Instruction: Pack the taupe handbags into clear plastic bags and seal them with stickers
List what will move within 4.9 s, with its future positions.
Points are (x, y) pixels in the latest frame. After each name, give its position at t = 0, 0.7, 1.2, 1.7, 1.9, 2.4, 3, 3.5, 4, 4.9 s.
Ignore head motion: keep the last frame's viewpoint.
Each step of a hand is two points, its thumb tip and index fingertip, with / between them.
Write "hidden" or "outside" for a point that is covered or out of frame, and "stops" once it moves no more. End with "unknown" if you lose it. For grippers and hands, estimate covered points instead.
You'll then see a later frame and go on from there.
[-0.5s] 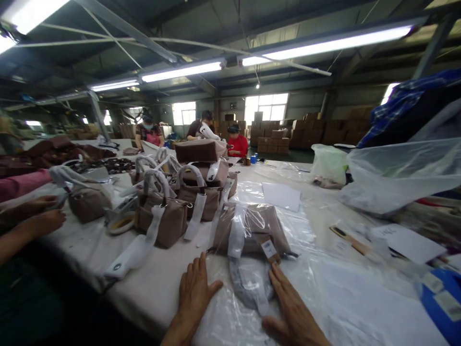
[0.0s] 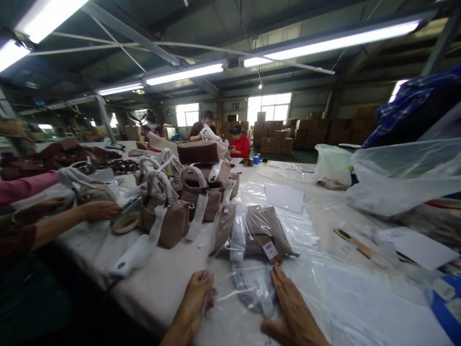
taupe handbag with wrapped handles: (251, 233) (250, 213) (271, 239) (269, 228) (268, 226) (258, 232) stops
clear plastic bag: (251, 256) (262, 224) (272, 254) (271, 249) (269, 248) (265, 258) (260, 264) (261, 271) (258, 271) (253, 260)
left hand: (215, 272)/(210, 278) (307, 262)/(309, 270) (327, 305)/(312, 293) (258, 271)/(253, 253) (240, 269)/(234, 265) (213, 273)/(210, 279) (203, 278)/(203, 284) (190, 307)/(190, 293) (189, 307)/(184, 302) (191, 298)/(200, 300)
right hand: (273, 322)/(269, 274) (278, 267)/(279, 247) (250, 286)/(247, 275) (273, 267)/(264, 265) (270, 262)/(262, 259) (325, 288)/(340, 287) (319, 287)/(325, 299) unknown

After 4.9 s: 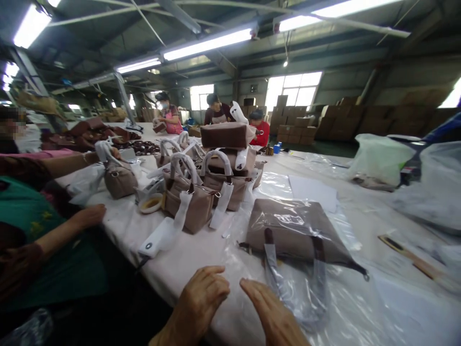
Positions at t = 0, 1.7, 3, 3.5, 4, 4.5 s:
taupe handbag with wrapped handles: (295, 234) (310, 227) (308, 231) (296, 226) (295, 219) (298, 219)
clear plastic bag: (294, 264) (316, 263) (312, 264) (300, 252) (299, 245) (301, 249)
left hand: (224, 294)/(233, 297) (280, 231)/(274, 233) (284, 234)/(285, 236) (283, 234)/(287, 234) (282, 231)/(282, 219) (264, 223)/(261, 204)

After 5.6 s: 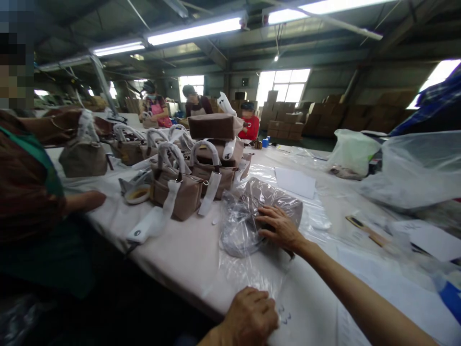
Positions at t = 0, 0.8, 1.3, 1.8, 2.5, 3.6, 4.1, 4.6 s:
taupe handbag with wrapped handles: (272, 209) (271, 225) (266, 220) (265, 212) (266, 218) stops
clear plastic bag: (258, 229) (260, 233) (254, 229) (253, 223) (256, 225) (256, 245) (259, 248) (256, 243)
left hand: (281, 325)/(270, 321) (257, 268)/(263, 271) (253, 270)/(244, 239) (230, 252)/(229, 247) (244, 213)/(244, 214) unknown
right hand: (258, 229)/(255, 219) (304, 241)/(300, 242) (255, 256)/(251, 264) (250, 223)/(254, 229) (272, 251)/(266, 243) (296, 296)/(286, 293) (303, 288)/(298, 291) (305, 283)/(300, 285)

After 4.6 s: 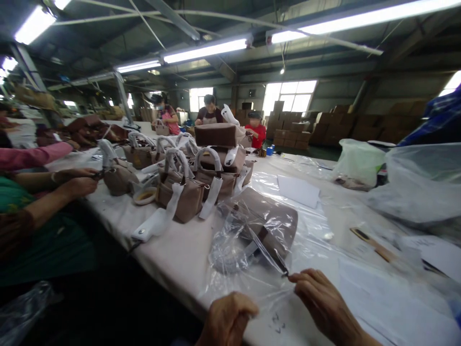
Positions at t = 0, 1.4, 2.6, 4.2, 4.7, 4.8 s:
taupe handbag with wrapped handles: (265, 225) (265, 225) (265, 225) (261, 211) stops
clear plastic bag: (252, 246) (254, 231) (254, 236) (251, 228) stops
left hand: (249, 312)/(257, 312) (246, 267)/(250, 223) (245, 226)/(245, 231) (253, 211)/(250, 206) stops
right hand: (300, 290)/(295, 291) (289, 271)/(289, 271) (283, 260)/(284, 265) outside outside outside

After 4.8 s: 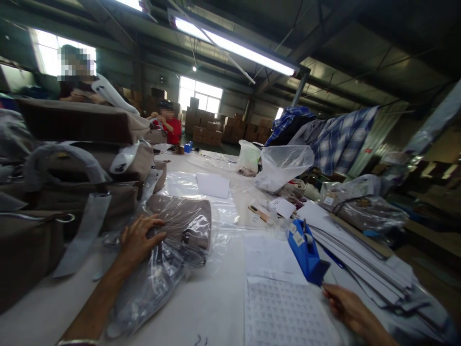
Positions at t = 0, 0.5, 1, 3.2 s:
clear plastic bag: (164, 254) (171, 253) (172, 253) (174, 250)
right hand: (325, 282)/(330, 288) (172, 257)/(180, 260) (179, 233)/(171, 223) unknown

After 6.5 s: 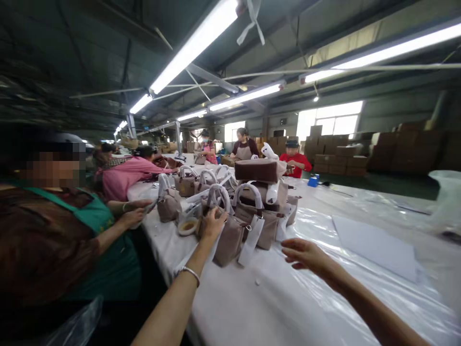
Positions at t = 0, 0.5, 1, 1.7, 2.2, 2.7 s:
taupe handbag with wrapped handles: (223, 236) (237, 249) (325, 339) (320, 329) (329, 337) (314, 337)
left hand: (226, 213)/(222, 209) (237, 205)/(237, 210) outside (310, 342)/(304, 305) (325, 294)/(307, 266) unknown
right hand: (281, 249)/(280, 245) (278, 258)/(272, 256) outside outside/(352, 326) (400, 332)/(387, 327) (336, 283)/(330, 272)

